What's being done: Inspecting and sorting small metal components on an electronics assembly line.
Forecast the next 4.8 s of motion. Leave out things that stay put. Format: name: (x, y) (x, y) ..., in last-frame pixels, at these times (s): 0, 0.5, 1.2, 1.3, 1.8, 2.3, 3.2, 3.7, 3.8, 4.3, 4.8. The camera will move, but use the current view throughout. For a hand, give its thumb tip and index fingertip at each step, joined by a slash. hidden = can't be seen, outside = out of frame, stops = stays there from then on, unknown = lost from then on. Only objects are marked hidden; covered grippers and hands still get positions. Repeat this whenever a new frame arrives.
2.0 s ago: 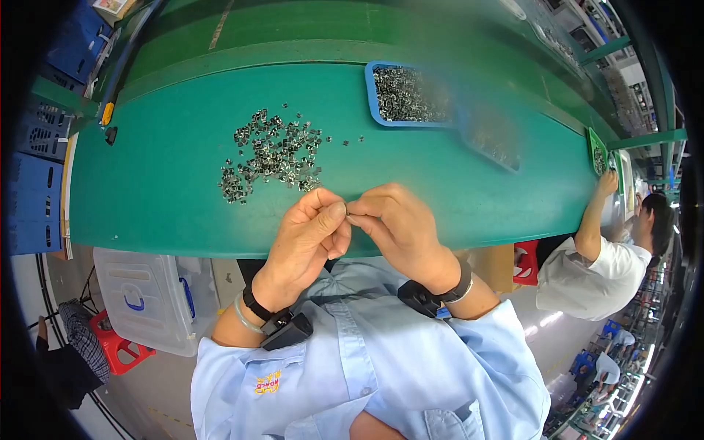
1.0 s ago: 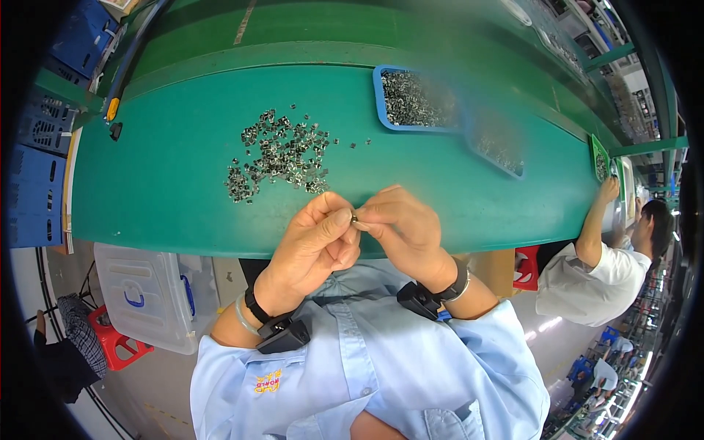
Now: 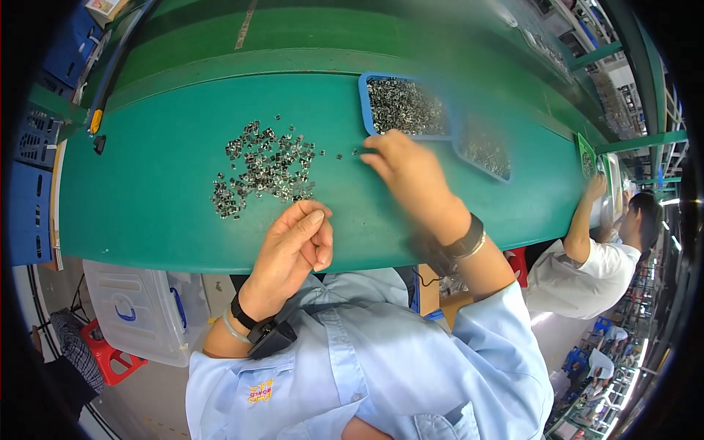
small black and silver metal component: (355, 153) (347, 192) (347, 210) (346, 212) (340, 216) (345, 220) (345, 228) (343, 224) (343, 223) (350, 220) (352, 221)
left hand: (312, 212)/(325, 214) (327, 196)/(337, 203) (334, 206)/(344, 220) (333, 206)/(344, 222) (328, 209)/(340, 217) (332, 211)/(341, 219) (326, 217)/(338, 219) (328, 216)/(335, 222) (329, 214)/(336, 222) (329, 209)/(341, 225) (333, 209)/(342, 225)
right hand: (371, 156)/(374, 146) (356, 195)/(354, 187) (353, 214)/(352, 208) (353, 213)/(351, 208) (347, 224)/(347, 212) (350, 227)/(352, 216) (350, 231)/(352, 224) (347, 229)/(352, 221) (347, 228)/(352, 220) (350, 226)/(354, 218) (354, 224)/(357, 218)

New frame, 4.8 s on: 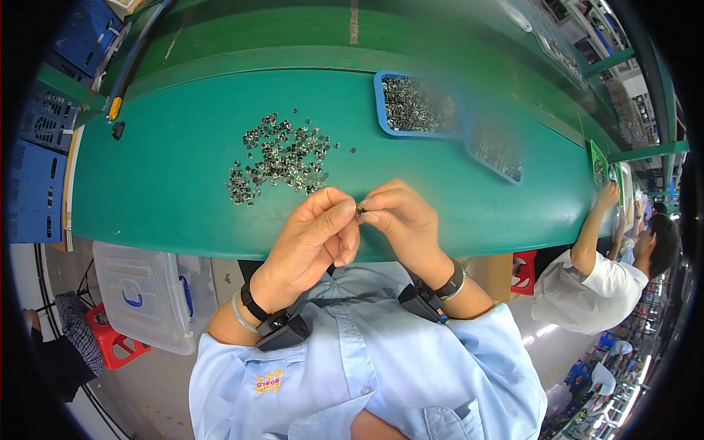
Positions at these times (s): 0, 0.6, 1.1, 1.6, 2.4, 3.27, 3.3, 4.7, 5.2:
small black and silver metal component: (353, 150) (353, 150) (353, 150) (353, 150) (348, 195) (360, 214) (360, 214) (364, 223) (359, 221)
left hand: (343, 198)/(351, 214) (349, 203)/(351, 214) (345, 198)/(351, 212) (338, 201)/(348, 204) (333, 195)/(349, 201) (347, 208)/(356, 213) (348, 209)/(355, 214) (351, 215)/(356, 220) (347, 210)/(352, 218)
right hand: (363, 215)/(366, 209) (361, 220)/(364, 214) (363, 217)/(366, 209) (406, 154)/(407, 143) (354, 203)/(362, 188) (366, 220)/(370, 210) (365, 221)/(369, 211) (366, 229)/(370, 220) (365, 225)/(368, 218)

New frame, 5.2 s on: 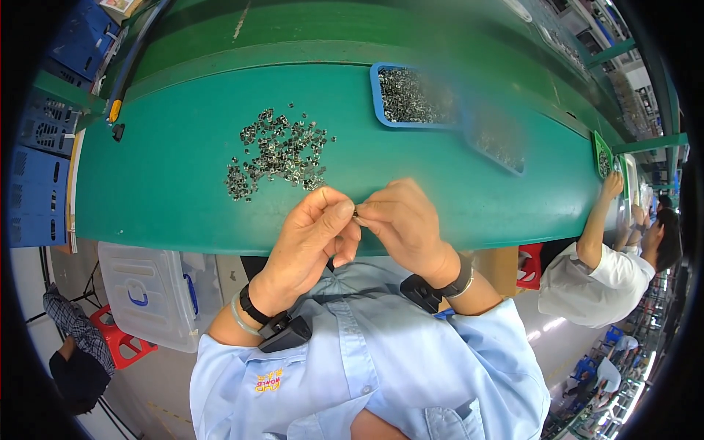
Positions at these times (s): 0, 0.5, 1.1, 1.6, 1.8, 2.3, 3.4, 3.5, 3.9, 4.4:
small black and silver metal component: (333, 139) (333, 139) (333, 139) (333, 139) (333, 139) (333, 139) (338, 164) (336, 181) (343, 183) (321, 173)
left hand: (343, 202)/(348, 211) (346, 203)/(351, 210) (353, 210)/(356, 210) (352, 207)/(355, 211) (345, 200)/(352, 209) (352, 200)/(358, 209) (320, 190)/(332, 191) (324, 184)/(337, 186) (336, 185)/(347, 185) (331, 187)/(344, 195)
right hand: (363, 218)/(365, 211) (359, 218)/(362, 211) (364, 218)/(368, 211) (367, 217)/(370, 207) (365, 216)/(367, 208) (368, 213)/(371, 207) (347, 174)/(346, 162) (348, 183)/(345, 170) (351, 190)/(348, 179) (354, 197)/(334, 180)

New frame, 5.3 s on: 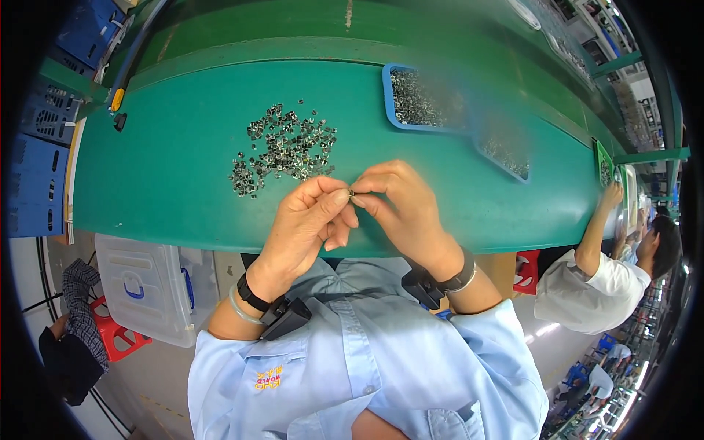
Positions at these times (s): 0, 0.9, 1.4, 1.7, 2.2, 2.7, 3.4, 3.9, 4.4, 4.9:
small black and silver metal component: (351, 194) (354, 200) (350, 205) (357, 206) (358, 212) (363, 206) hidden hidden hidden hidden
small black and silver metal component: hidden hidden hidden hidden hidden hidden hidden (332, 132) (361, 152) (362, 185)
left hand: (338, 188)/(346, 196) (340, 191)/(342, 202) (336, 189)/(343, 205) (338, 193)/(349, 205) (343, 200)/(353, 205) (342, 200)/(356, 203) (338, 197)/(348, 198) (329, 201)/(337, 204) (348, 170)/(356, 166) (350, 171)/(365, 189)
right hand: (358, 200)/(361, 188) (356, 207)/(358, 197) (354, 211)/(359, 202) (360, 213)/(365, 203) (359, 217)/(364, 209) (363, 213)/(365, 205) (423, 140)/(426, 136) (348, 134)/(342, 123) (364, 158)/(368, 151) (366, 195)/(369, 177)

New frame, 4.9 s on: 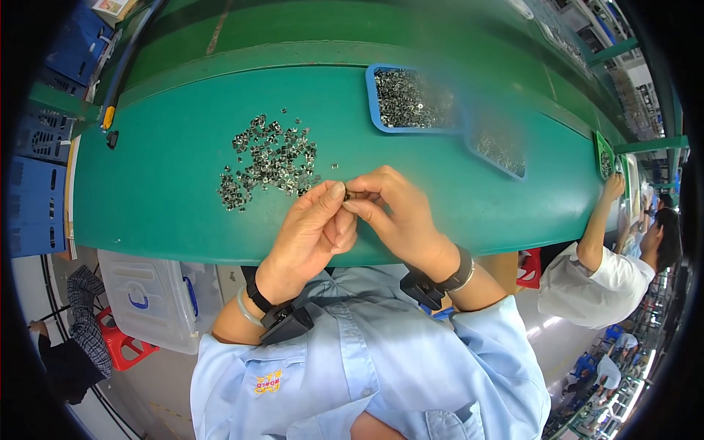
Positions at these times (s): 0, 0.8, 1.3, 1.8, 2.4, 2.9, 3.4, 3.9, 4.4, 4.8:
small black and silver metal component: (347, 195) (336, 208) (336, 214) (336, 219) (340, 223) (340, 222) (341, 222) (340, 221) (344, 227) (344, 226)
left hand: (333, 182)/(350, 199) (322, 202)/(336, 210) (326, 208)/(334, 216) (325, 215)/(329, 223) (321, 212)/(336, 217) (325, 214)/(333, 220) (328, 217)/(334, 223) stops
right hand: (351, 205)/(353, 187) (343, 217)/(347, 206) (344, 223)/(347, 215) (343, 227)/(346, 219) (346, 230)/(349, 221) stops

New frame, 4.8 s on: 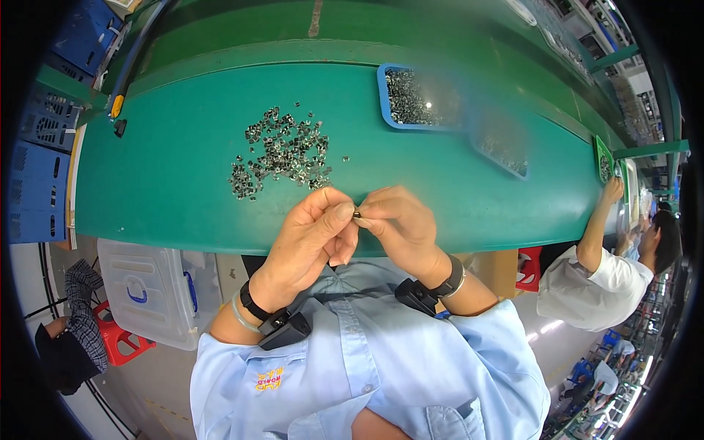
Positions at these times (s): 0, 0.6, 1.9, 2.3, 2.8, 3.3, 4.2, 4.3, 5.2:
small black and silver metal component: (345, 158) (345, 158) (345, 158) (345, 158) (345, 158) (343, 155) (347, 201) (347, 201) (347, 212)
left hand: (345, 204)/(350, 213) (345, 203)/(348, 213) (354, 208)/(356, 216) (354, 210)/(356, 216) (335, 208)/(342, 208) (322, 202)/(331, 203) (336, 196)/(350, 201) (335, 196)/(348, 200) (337, 207)/(342, 213)
right hand: (359, 222)/(363, 214) (361, 221)/(363, 215) (369, 217)/(370, 211) (367, 218)/(368, 213) (419, 119)/(426, 110) (359, 163)/(354, 152) (357, 207)/(358, 195) (356, 207)/(357, 196) (353, 224)/(355, 213)

